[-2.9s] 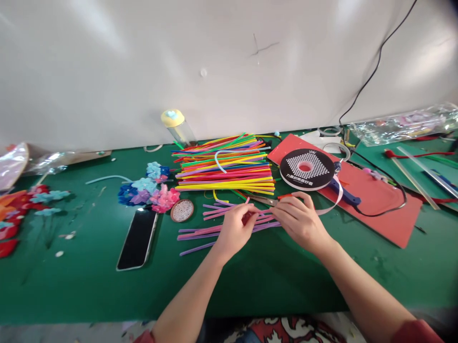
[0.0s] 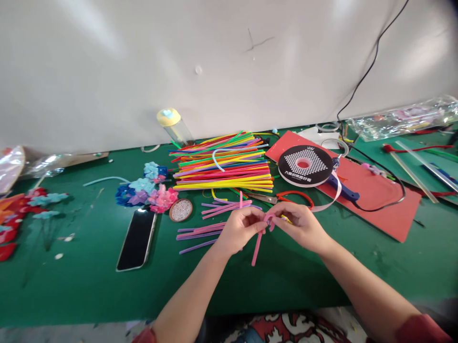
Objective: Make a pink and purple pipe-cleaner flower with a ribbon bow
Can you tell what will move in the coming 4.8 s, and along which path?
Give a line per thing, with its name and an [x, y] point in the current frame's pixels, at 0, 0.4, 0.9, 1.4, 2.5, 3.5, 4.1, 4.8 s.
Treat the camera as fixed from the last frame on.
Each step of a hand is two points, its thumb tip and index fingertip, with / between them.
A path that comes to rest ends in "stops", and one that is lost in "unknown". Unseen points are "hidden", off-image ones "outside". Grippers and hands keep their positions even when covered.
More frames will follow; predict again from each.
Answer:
left hand: [273, 224]/[267, 222] [273, 221]/[270, 221] [274, 230]/[269, 224] [269, 222]/[270, 220] [263, 218]/[266, 221] [273, 220]/[267, 227] [259, 221]/[270, 222] [274, 224]/[269, 233]
right hand: [272, 219]/[266, 219] [270, 222]/[270, 221] [274, 222]/[273, 227] [271, 219]/[270, 222] [274, 215]/[268, 211] [278, 218]/[268, 219] [274, 213]/[270, 218] [275, 222]/[269, 224]

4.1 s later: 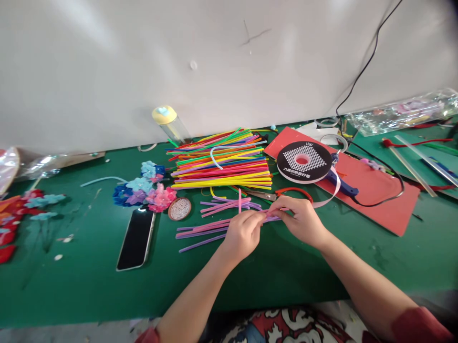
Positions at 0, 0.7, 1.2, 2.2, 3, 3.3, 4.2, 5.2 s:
pink pipe cleaner: [265, 217] [266, 227] [266, 218] [268, 217] [269, 217] [269, 218] [266, 218] [265, 220]
left hand: [258, 218]/[269, 219] [273, 221]/[268, 230] [262, 219]/[268, 217] [272, 216]/[270, 221] [270, 217]/[270, 222] [271, 216]/[267, 216] [266, 214]/[264, 221] [265, 214]/[263, 221]
right hand: [273, 210]/[269, 215] [274, 219]/[268, 221] [270, 210]/[269, 215] [273, 212]/[273, 217] [271, 212]/[270, 210] [270, 211]/[270, 211] [269, 215]/[266, 217] [270, 220]/[268, 225]

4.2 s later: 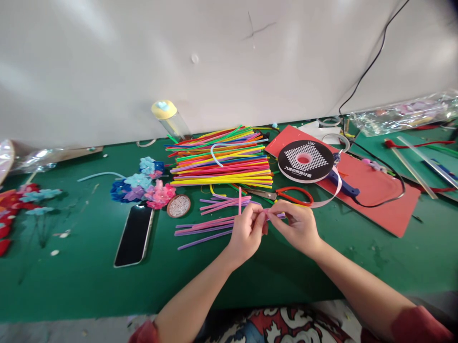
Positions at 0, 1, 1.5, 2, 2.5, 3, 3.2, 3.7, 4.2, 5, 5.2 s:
pink pipe cleaner: [267, 217] [266, 219] [265, 220] [265, 221] [267, 217] [268, 217] [268, 217] [268, 216] [270, 219] [270, 217] [273, 210]
right hand: [270, 214]/[267, 216] [270, 220]/[269, 224] [268, 218]/[265, 221] [268, 220]/[266, 226] [270, 214]/[268, 214] [271, 211]/[271, 216] [270, 212]/[271, 217] [269, 213]/[272, 219] [267, 221]/[272, 225] [272, 209]/[277, 220] [280, 196]/[285, 211]

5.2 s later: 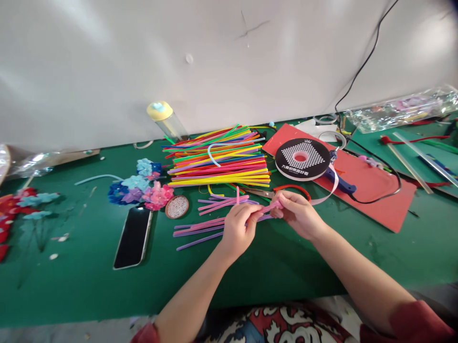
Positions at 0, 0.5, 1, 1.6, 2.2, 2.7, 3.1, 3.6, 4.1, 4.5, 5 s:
pink pipe cleaner: [270, 208] [276, 217] [270, 231] [265, 225] stops
pink pipe cleaner: [238, 200] [238, 212] [239, 201] [247, 224] [258, 229] [258, 223] [259, 219] [260, 216] [261, 217] [262, 222] [260, 226]
left hand: [259, 212]/[264, 212] [242, 197]/[243, 200] [238, 204]/[239, 207] [261, 211]/[266, 213] [268, 220]/[269, 214] [267, 220]/[273, 212] [267, 217]/[270, 214] [266, 217]/[269, 212] [268, 217]/[270, 211] [265, 216]/[267, 212] [268, 215]/[266, 217]
right hand: [277, 194]/[282, 209] [282, 189]/[289, 207] [261, 211]/[265, 222] [271, 202]/[264, 205] [272, 204]/[264, 207] [267, 211]/[267, 211] [264, 219]/[268, 212] [264, 223]/[273, 215] [265, 223]/[275, 215] [265, 216]/[271, 212] [266, 210]/[267, 215]

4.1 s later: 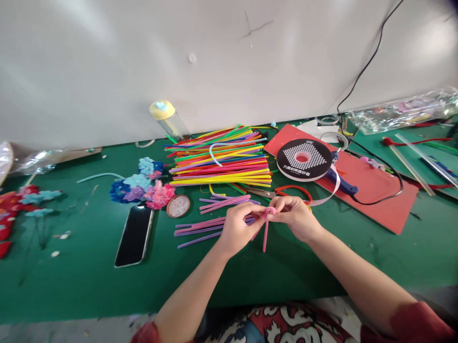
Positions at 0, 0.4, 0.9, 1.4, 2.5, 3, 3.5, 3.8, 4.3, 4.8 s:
pink pipe cleaner: [263, 217] [263, 222] [261, 226] [262, 210] [261, 227] [257, 225] [259, 214] [260, 215] [256, 226] [261, 215]
left hand: [270, 218]/[272, 211] [266, 216]/[268, 212] [270, 215]/[268, 217] [257, 209]/[262, 213] [270, 215]/[264, 222] [269, 215]/[262, 222] [258, 214]/[265, 213] [260, 212]/[262, 217] [269, 215]/[262, 224] [259, 213]/[263, 218]
right hand: [267, 223]/[277, 215] [267, 216]/[273, 212] [268, 210]/[269, 215] [265, 210]/[264, 207] [274, 209]/[268, 217] [270, 213]/[265, 215] [265, 210]/[265, 215] [268, 209]/[266, 213] [272, 208]/[268, 217] [265, 209]/[266, 214]

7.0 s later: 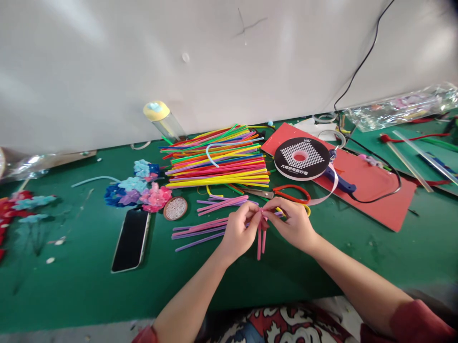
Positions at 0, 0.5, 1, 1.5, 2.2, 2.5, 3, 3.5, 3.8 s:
pink pipe cleaner: [260, 232] [259, 234] [256, 235] [257, 225] [253, 239] [255, 241] [254, 237] [261, 216] [261, 215]
right hand: [265, 211]/[264, 213] [266, 212]/[264, 215] [265, 212]/[263, 216] [264, 216]/[261, 221] [263, 216]/[260, 219] [264, 216]/[260, 219] [265, 214]/[260, 223] [265, 210]/[264, 212] [265, 210]/[266, 215]

